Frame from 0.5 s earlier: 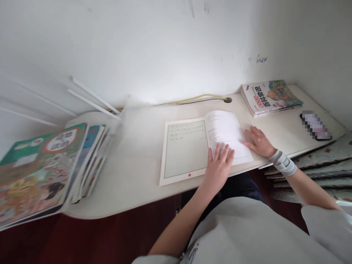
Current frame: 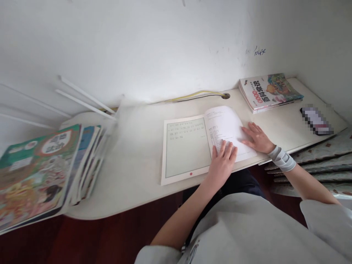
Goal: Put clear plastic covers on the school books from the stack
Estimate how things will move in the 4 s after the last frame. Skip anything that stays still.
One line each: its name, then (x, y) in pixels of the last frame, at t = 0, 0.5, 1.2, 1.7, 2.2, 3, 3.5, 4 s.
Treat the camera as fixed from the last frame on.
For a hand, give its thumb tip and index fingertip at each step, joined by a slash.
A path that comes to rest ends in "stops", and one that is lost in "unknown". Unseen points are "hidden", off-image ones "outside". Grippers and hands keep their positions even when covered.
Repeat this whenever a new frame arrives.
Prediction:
orange Chinese workbook: (208, 143) (212, 143) (216, 143) (214, 142) (220, 141) (214, 147) (214, 144) (217, 146)
clear plastic book cover: (210, 144) (214, 144) (216, 144) (214, 144) (220, 143) (214, 148) (214, 146) (217, 147)
left hand: (230, 159)/(238, 151) (235, 158)/(243, 148) (181, 152)/(173, 142) (180, 155)/(170, 145) (181, 155)/(176, 149) (168, 161)/(169, 154) stops
right hand: (242, 142)/(243, 128) (242, 142)/(243, 129) (227, 146)/(223, 139) (216, 151)/(218, 143) (220, 152)/(222, 144) (212, 151)/(208, 138) (215, 147)/(211, 135) (217, 146)/(212, 134)

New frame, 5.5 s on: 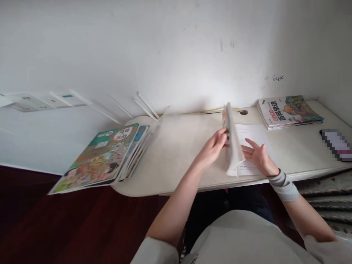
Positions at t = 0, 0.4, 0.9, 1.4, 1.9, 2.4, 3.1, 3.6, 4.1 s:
orange Chinese workbook: (240, 145) (251, 148) (253, 149) (252, 148) (249, 146) (246, 147) (241, 149) stops
clear plastic book cover: (234, 143) (250, 148) (251, 149) (250, 148) (231, 149) (220, 151) (215, 152) stops
left hand: (227, 133)/(232, 131) (240, 154)/(238, 144) (241, 157)/(234, 145) (244, 159)/(237, 146) (223, 161)/(215, 149) (211, 160)/(211, 152) (212, 160)/(210, 151) (211, 160)/(210, 151) (226, 169)/(224, 158)
right hand: (259, 146)/(243, 138) (270, 149)/(267, 139) (278, 149)/(273, 147) (265, 154)/(268, 146) (231, 163)/(234, 143) (222, 160)/(221, 148) (218, 136)/(220, 123) (220, 136)/(224, 127) (218, 131)/(221, 124)

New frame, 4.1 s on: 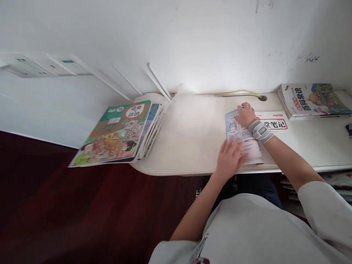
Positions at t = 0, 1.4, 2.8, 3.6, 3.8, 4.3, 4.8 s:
orange Chinese workbook: (260, 137) (257, 138) (260, 136) (274, 137) (273, 138) (269, 147) (266, 150)
clear plastic book cover: (232, 139) (230, 139) (230, 131) (274, 137) (273, 138) (271, 144) (267, 146)
left hand: (246, 156)/(243, 144) (239, 165)/(245, 153) (215, 125)/(223, 128) (287, 131)/(286, 116) (271, 114)/(266, 107) (239, 130)/(233, 134) (232, 137)/(230, 143)
right hand: (235, 116)/(238, 109) (239, 127)/(238, 114) (251, 133)/(250, 119) (298, 149)/(296, 137) (299, 150)/(304, 137) (298, 141)/(313, 132) (303, 126)/(294, 126)

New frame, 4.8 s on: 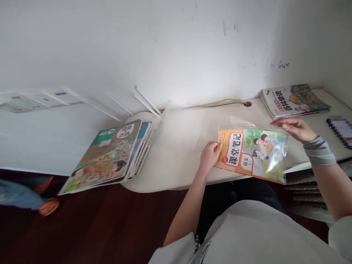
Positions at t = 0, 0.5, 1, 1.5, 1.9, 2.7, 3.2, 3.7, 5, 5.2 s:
orange Chinese workbook: (252, 153) (253, 153) (251, 154) (251, 154) (251, 155) (251, 153) (250, 154) (248, 154) (239, 144) (239, 144)
clear plastic book cover: (252, 150) (253, 150) (252, 152) (252, 151) (252, 152) (253, 151) (250, 152) (248, 153) (239, 144) (239, 144)
left hand: (220, 145)/(220, 151) (220, 146)/(221, 149) (221, 145)/(222, 148) (220, 146)/(222, 148) (221, 147)/(223, 149) (220, 147)/(219, 155) (224, 142)/(222, 141) (225, 128)/(225, 131) (234, 135)/(232, 127) (233, 135)/(231, 127)
right hand: (280, 126)/(274, 127) (233, 124)/(237, 126) (231, 131)/(231, 132) (231, 128)/(229, 131) (228, 130)/(229, 133) (228, 121)/(230, 125) (278, 136)/(280, 124) (275, 136)/(278, 139) (231, 132)/(232, 127) (235, 135)/(237, 127)

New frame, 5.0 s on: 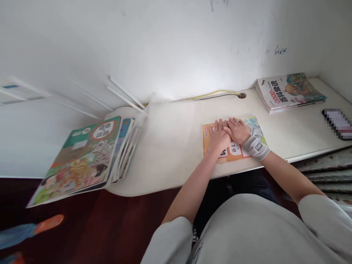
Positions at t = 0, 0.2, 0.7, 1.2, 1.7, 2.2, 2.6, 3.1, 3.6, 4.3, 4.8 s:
orange Chinese workbook: (234, 139) (233, 139) (236, 141) (236, 141) (234, 140) (232, 137) (231, 135) (235, 140) (234, 140) (232, 141) (239, 147)
clear plastic book cover: (234, 139) (233, 139) (236, 141) (236, 141) (234, 140) (232, 137) (231, 135) (235, 140) (234, 140) (232, 141) (239, 147)
left hand: (228, 130)/(226, 121) (227, 130)/(224, 121) (211, 130)/(207, 124) (207, 126)/(206, 126) (202, 124)/(197, 118) (204, 121)/(204, 119) (203, 117)/(201, 122) (208, 124)/(206, 127) (224, 120)/(224, 123) (226, 129)/(223, 121) (222, 134)/(216, 126)
right hand: (225, 127)/(226, 121) (229, 130)/(231, 121) (247, 126)/(249, 117) (247, 122)/(249, 118) (254, 116)/(255, 108) (253, 115)/(252, 111) (255, 110)/(255, 112) (248, 116)/(253, 119) (237, 117)/(237, 119) (232, 127)/(233, 119) (257, 131)/(260, 122)

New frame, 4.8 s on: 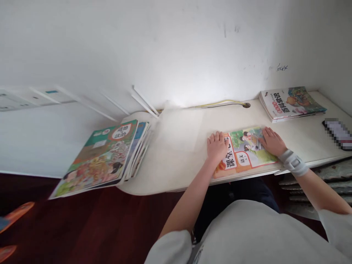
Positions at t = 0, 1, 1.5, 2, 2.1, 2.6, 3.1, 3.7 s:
orange Chinese workbook: (244, 152) (288, 119) (288, 109) (289, 99) (285, 99) (292, 101) stops
clear plastic book cover: (244, 152) (288, 119) (288, 109) (289, 99) (285, 99) (292, 101) stops
clear plastic book cover: (177, 130) (177, 130) (177, 130) (177, 130) (177, 130) (180, 133) (218, 125) (222, 143)
left hand: (227, 140)/(221, 133) (235, 158)/(230, 146) (236, 158)/(232, 148) (234, 158)/(233, 150) (229, 153)/(228, 145) (194, 141)/(193, 142) (228, 131)/(232, 132) (187, 158)/(182, 151)
right hand: (260, 139)/(263, 130) (318, 126)/(318, 130) unknown

